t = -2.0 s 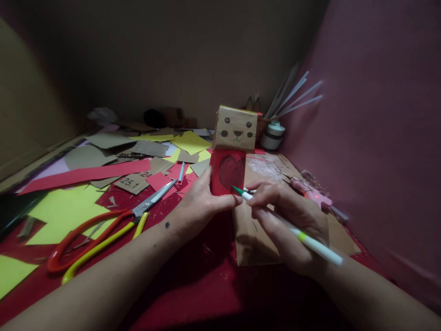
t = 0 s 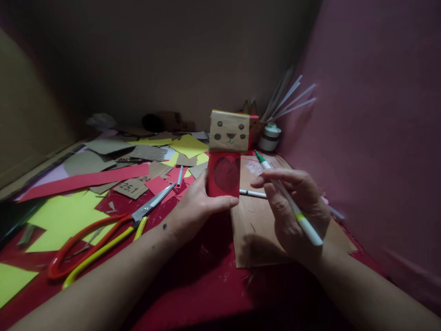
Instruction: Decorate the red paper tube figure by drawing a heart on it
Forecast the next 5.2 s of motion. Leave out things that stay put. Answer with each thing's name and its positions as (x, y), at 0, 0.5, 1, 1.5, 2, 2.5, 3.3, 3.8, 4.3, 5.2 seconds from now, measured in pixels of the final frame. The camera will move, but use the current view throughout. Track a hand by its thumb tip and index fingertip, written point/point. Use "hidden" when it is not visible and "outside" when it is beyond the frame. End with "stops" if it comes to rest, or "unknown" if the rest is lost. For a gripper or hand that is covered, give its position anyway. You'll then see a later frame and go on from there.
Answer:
red paper tube figure with cardboard head: (227, 153) (217, 145) (206, 141) (238, 152) (256, 162) (254, 164) (243, 167) (249, 172) (254, 172) (254, 172)
white marker with lime-green band: (289, 200) (288, 177) (279, 184) (325, 165) (320, 161) (318, 165) (314, 166) (324, 162) (376, 164) (315, 236)
small white marker cap: hidden (217, 201) (217, 201) (217, 201) (217, 201) (217, 201) (217, 201) (217, 201) (217, 201) (248, 223)
left hand: (243, 200)/(235, 173) (239, 192)/(224, 166) (230, 184)/(215, 166) (245, 194)/(233, 178) (256, 200)/(247, 187) (244, 191)/(234, 176) (251, 202)/(238, 186) (253, 209)/(242, 187) (211, 196)/(205, 192) (249, 225)/(236, 231)
right hand: (266, 187)/(265, 176) (267, 170)/(261, 166) (261, 173)/(253, 171) (303, 148)/(292, 148) (302, 145)/(290, 149) (299, 150)/(288, 152) (296, 151)/(287, 152) (308, 146)/(296, 149) (359, 138)/(346, 133) (295, 223)/(285, 229)

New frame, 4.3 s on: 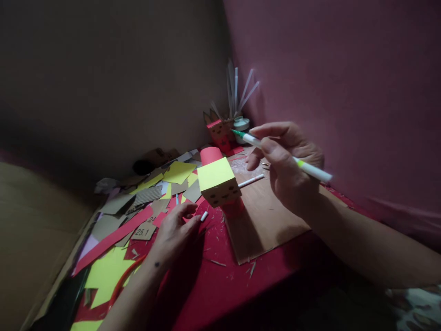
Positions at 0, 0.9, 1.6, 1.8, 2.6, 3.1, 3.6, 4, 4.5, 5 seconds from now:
white marker with lime-green band: (283, 155) (285, 219) (268, 228) (265, 233) (192, 237) (203, 226) stops
white marker with pink band: (251, 180) (251, 180) (251, 180) (251, 180) (249, 180) (270, 151) (272, 224) (281, 245) (264, 177) (253, 187)
small white marker cap: (204, 216) (232, 228) (233, 235) (232, 242) (175, 225) (190, 208) (190, 208) (190, 208) (190, 208) hidden
left hand: (203, 213)/(200, 210) (234, 229)/(230, 236) (239, 236)/(238, 240) (238, 243)/(237, 248) (180, 218)/(173, 223) (195, 223)/(191, 218) (247, 244)/(249, 252) (246, 267)/(233, 299) (226, 217)/(218, 207) (235, 210)/(227, 195)
right hand: (260, 140)/(253, 137) (263, 216)/(264, 220) (254, 226)/(256, 231) (251, 232)/(255, 237) (254, 176)/(249, 179) (277, 148)/(272, 149) (275, 212)/(286, 213) (267, 241)/(291, 266) (244, 194)/(246, 177) (237, 205)/(237, 183)

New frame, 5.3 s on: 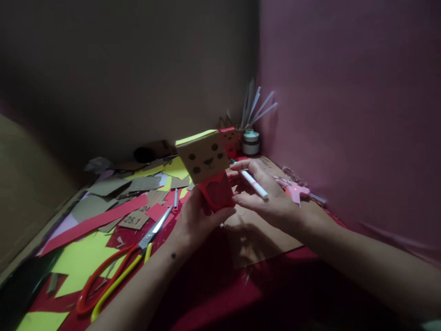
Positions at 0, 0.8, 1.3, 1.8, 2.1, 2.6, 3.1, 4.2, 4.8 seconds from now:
red paper tube figure with cardboard head: (209, 171) (183, 170) (188, 173) (191, 173) (192, 173) (193, 172) (194, 172) (191, 171) (190, 170)
white marker with pink band: (250, 179) (247, 206) (244, 208) (245, 208) (245, 206) (245, 206) (248, 207) (253, 198) (255, 190)
left hand: (235, 206)/(219, 188) (216, 196)/(213, 191) (216, 201)/(213, 195) (221, 201)/(215, 194) (222, 203)/(215, 194) (221, 202)/(215, 196) (221, 203)/(216, 195) (219, 201)/(219, 194) (220, 203)/(216, 190)
right hand: (229, 199)/(232, 174) (228, 203)/(214, 198) (219, 205)/(219, 206) (216, 205)/(219, 208) (217, 204)/(219, 207) (218, 203)/(221, 206) (221, 204)/(223, 207) (224, 191)/(225, 188) (228, 179)/(229, 177)

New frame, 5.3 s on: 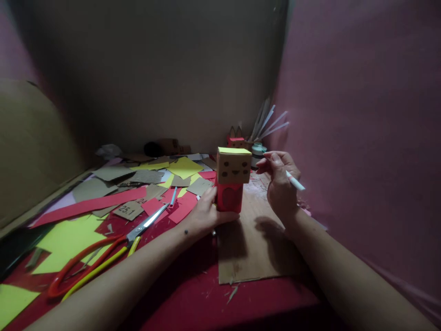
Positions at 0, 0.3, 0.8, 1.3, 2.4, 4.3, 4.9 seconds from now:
white marker with pink band: (288, 176) (279, 176) (279, 175) (264, 203) (243, 205) (222, 224) (219, 210)
left hand: (239, 214)/(231, 197) (239, 209)/(232, 194) (228, 211)/(227, 192) (210, 207)/(207, 212) (218, 222)/(209, 222) (209, 221)/(215, 222) (202, 231)/(198, 230)
right hand: (271, 154)/(265, 158) (264, 157)/(258, 161) (264, 157)/(259, 161) (234, 202)/(236, 203) (220, 210)/(225, 211) (223, 222)/(201, 216) (214, 218)/(214, 211)

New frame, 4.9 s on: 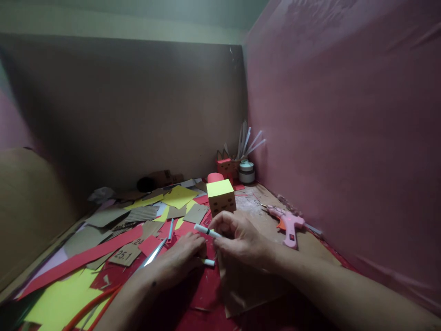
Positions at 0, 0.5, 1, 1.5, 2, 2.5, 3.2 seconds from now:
white marker with lime-green band: (206, 262) (207, 245) (207, 250) (208, 255) (217, 239) (236, 234) (237, 139)
white marker with pink band: (216, 235) (218, 228) (211, 254) (215, 253) (223, 237) (243, 233) (241, 137)
small white marker cap: hidden hidden hidden hidden (213, 216) (239, 226) hidden
left hand: (205, 261)/(201, 261) (205, 244)/(204, 249) (211, 270)/(213, 240) (207, 232)/(209, 233) (185, 209)/(187, 219) (211, 241)/(211, 251) (207, 246)/(209, 257)
right hand: (212, 245)/(212, 237) (214, 237)/(210, 238) (207, 261)/(206, 272) (204, 261)/(207, 269) (208, 238)/(211, 240) (231, 242)/(235, 248) (229, 138)/(233, 137)

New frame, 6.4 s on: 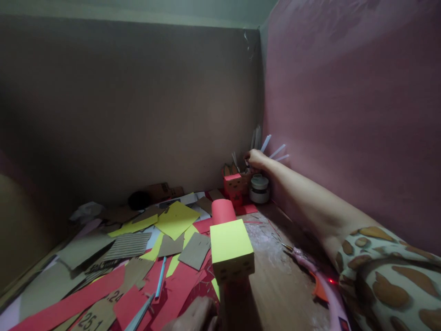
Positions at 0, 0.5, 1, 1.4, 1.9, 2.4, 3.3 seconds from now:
white marker with blue tip: hidden (249, 152) (258, 159) outside outside outside (334, 225)
right hand: (240, 162)/(243, 159) (243, 140)/(242, 136) (238, 143)/(225, 137) unknown

